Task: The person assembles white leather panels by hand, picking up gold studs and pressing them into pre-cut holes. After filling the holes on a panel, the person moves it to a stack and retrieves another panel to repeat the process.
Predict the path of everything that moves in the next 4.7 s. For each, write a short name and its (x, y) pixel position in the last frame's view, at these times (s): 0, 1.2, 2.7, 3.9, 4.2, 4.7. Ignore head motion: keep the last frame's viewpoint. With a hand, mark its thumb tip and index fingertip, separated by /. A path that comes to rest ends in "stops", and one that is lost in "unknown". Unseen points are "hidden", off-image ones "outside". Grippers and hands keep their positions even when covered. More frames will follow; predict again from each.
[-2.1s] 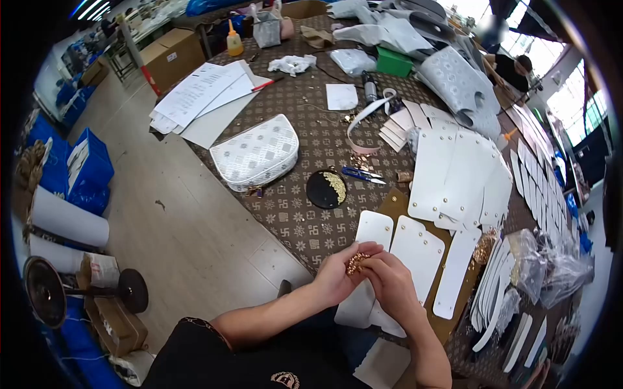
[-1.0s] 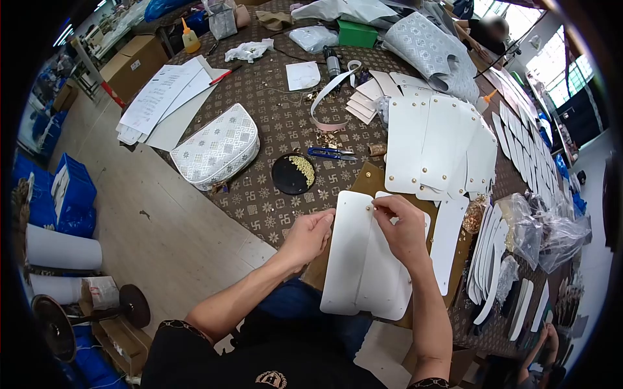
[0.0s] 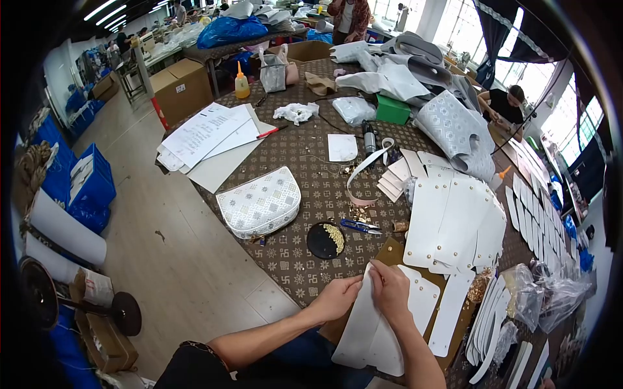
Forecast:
handful of gold studs: hidden (351, 334) (382, 361) (370, 343) (362, 339) (365, 340)
white leather panel: (359, 319) (367, 307) stops
white leather panel: (423, 301) (423, 301) (423, 301) (423, 301) (423, 301) (434, 343)
left hand: (361, 284)/(365, 282) (354, 320)/(368, 320) (387, 346)/(399, 350) (372, 327)/(385, 330) (363, 323)/(377, 324) (368, 324)/(382, 327)
right hand: (372, 273)/(373, 264) (353, 350)/(355, 348) (378, 382)/(380, 376) (406, 369)/(409, 369) stops

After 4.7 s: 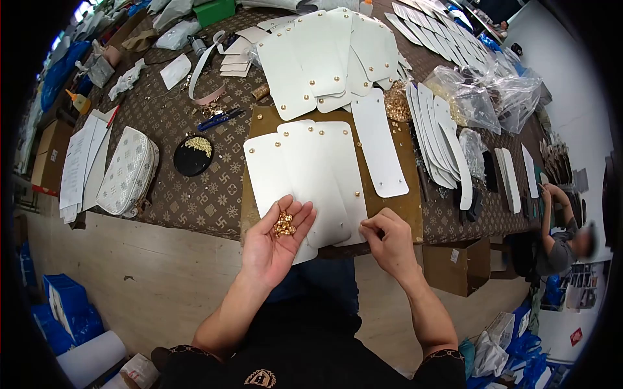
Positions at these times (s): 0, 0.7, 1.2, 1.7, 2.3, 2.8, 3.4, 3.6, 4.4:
handful of gold studs: (283, 225) (284, 228) (295, 227) (311, 227) (301, 227) (297, 224) (300, 214) (311, 214) (281, 213)
white leather panel: (343, 179) (348, 174) (347, 172) (333, 168) stops
left hand: (273, 205)/(290, 199) (273, 207)/(293, 201) (284, 205)/(306, 199) (300, 207)/(325, 197) (291, 206)/(315, 199) (285, 204)/(308, 195) (288, 193)/(311, 184) (298, 195)/(321, 186) (269, 193)/(288, 186)
right hand: (365, 227)/(368, 227) (354, 232)/(353, 222) (349, 236)/(348, 225) (324, 240)/(327, 232) (357, 221)/(360, 220) (353, 226)/(357, 224) (298, 215)/(295, 210) (292, 214)/(289, 210) (368, 205)/(369, 201)

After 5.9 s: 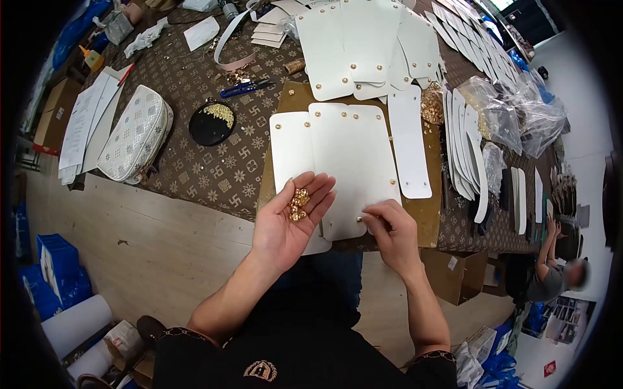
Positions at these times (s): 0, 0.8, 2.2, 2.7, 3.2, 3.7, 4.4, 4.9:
handful of gold studs: (299, 204) (320, 209) hidden (251, 196) (241, 199) (244, 197) (279, 202) (265, 199)
white leather panel: (294, 172) (294, 172) (294, 172) (294, 172) (299, 183) (295, 159) (293, 153) (293, 153)
left hand: (288, 182)/(312, 176) (310, 189)/(337, 179) unknown
right hand: (365, 219)/(367, 214) (330, 223)/(331, 214) (337, 222)/(336, 219) (335, 235)/(332, 225) (313, 252)/(308, 225) (297, 231)/(295, 205) (291, 217)/(292, 208) (321, 209)/(323, 205)

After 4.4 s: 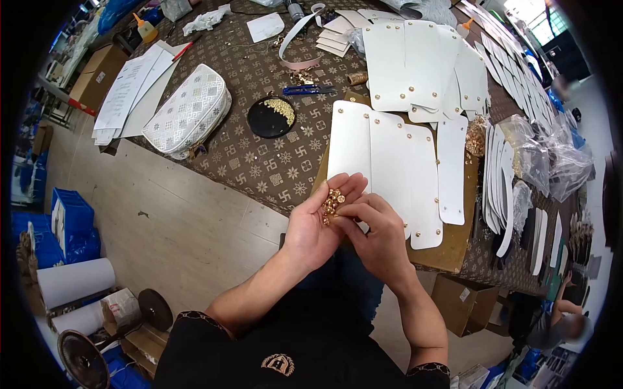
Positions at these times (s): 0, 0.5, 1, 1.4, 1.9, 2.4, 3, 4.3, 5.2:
handful of gold studs: (332, 205) (319, 200) (324, 199) (325, 200) (318, 197) (331, 195) (311, 192) (293, 184) (313, 193)
left hand: (324, 182)/(349, 174) (308, 178)/(331, 171) (314, 180)/(337, 173) (315, 179)/(338, 172) (308, 174)/(333, 167) (321, 177)/(348, 168) (299, 172)/(321, 162) (279, 166)/(296, 154) (303, 172)/(323, 166)
right hand: (342, 221)/(345, 212) (368, 219)/(371, 215) (359, 223)/(360, 218) (359, 219)/(361, 219) (355, 224)/(358, 213) (337, 214)/(336, 201) (352, 215)/(355, 206) (344, 221)/(346, 215) (419, 232)/(431, 213)

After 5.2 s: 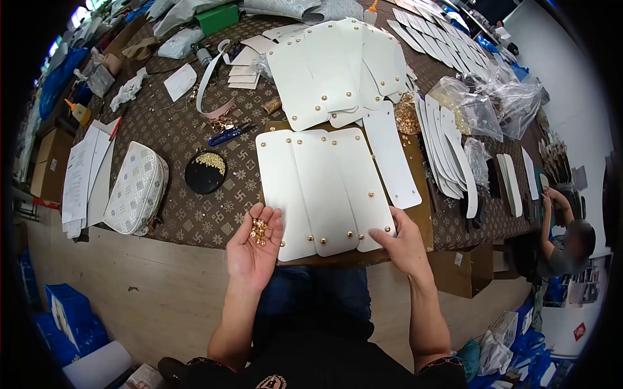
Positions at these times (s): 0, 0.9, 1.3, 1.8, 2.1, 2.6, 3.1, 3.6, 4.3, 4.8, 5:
handful of gold studs: (259, 231) (260, 232) (262, 233) (262, 236) (259, 232) (245, 221) (265, 204) (292, 200) (242, 213) (250, 210) (248, 205)
white leather panel: (282, 196) (283, 195) (285, 194) (278, 194) (282, 194) (326, 104) (353, 53) stops
white leather panel: (324, 194) (316, 191) (318, 190) (294, 192) (290, 191) (340, 100) (359, 46) stops
white leather panel: (364, 190) (336, 188) (333, 187) (305, 190) (295, 188) (352, 94) (363, 40) stops
white leather panel: (462, 163) (462, 163) (462, 163) (462, 163) (462, 163) (462, 163) (460, 148) (458, 166) (305, 205) (311, 204) (311, 204)
left hand: (244, 216)/(259, 205) (246, 216)/(263, 208) (249, 216)/(265, 208) (246, 217)/(262, 210) (247, 215)/(260, 209) (233, 202)/(243, 195) (252, 185)/(264, 177) (280, 179)/(295, 173) (230, 197)/(240, 187) (239, 184)/(252, 177) (239, 174)/(253, 167)
right hand: (373, 231)/(380, 208) (357, 226)/(356, 213) (343, 226)/(345, 217) (315, 226)/(319, 214) (306, 221)/(309, 208) (387, 103)/(380, 85) (439, 139)/(455, 127) (455, 168)/(468, 157) (290, 212)/(313, 173) (353, 191)/(354, 184) (353, 188)/(354, 184)

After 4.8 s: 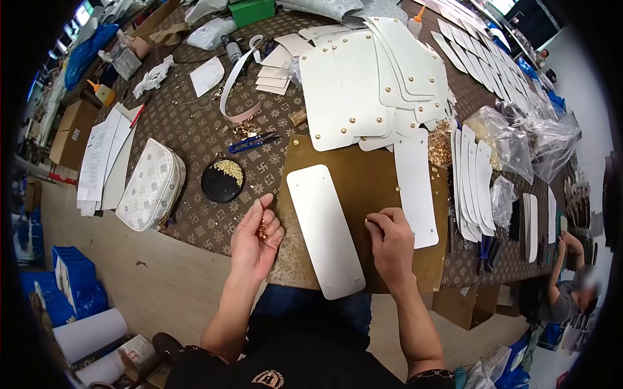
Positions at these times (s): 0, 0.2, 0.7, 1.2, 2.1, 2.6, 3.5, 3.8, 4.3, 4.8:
handful of gold studs: (262, 230) (261, 226) (267, 216) hidden hidden hidden hidden hidden hidden hidden
white leather panel: (416, 189) (416, 189) (416, 189) (416, 189) (416, 189) (416, 189) (416, 189) (412, 179) (429, 168) (448, 246)
single gold stud: (367, 221) (366, 221) (344, 199) (322, 177) (318, 181) (318, 179) (321, 178) stops
left hand: (254, 203)/(269, 197) (255, 192)/(271, 186) (270, 186)/(286, 182) (275, 176)/(284, 183) (301, 187)/(295, 189) (301, 186)/(294, 187) (297, 184)/(292, 186) (297, 178)/(292, 184) (277, 164)/(291, 177) (400, 191)/(396, 186)
right hand: (370, 225)/(373, 217) (371, 222)/(372, 218) (367, 220)/(367, 217) (326, 179)/(326, 175) (323, 182)/(322, 179) (323, 183)/(324, 178) (326, 187)/(328, 180) (402, 211)/(421, 193) (461, 209)/(458, 204) (468, 288)/(460, 279)

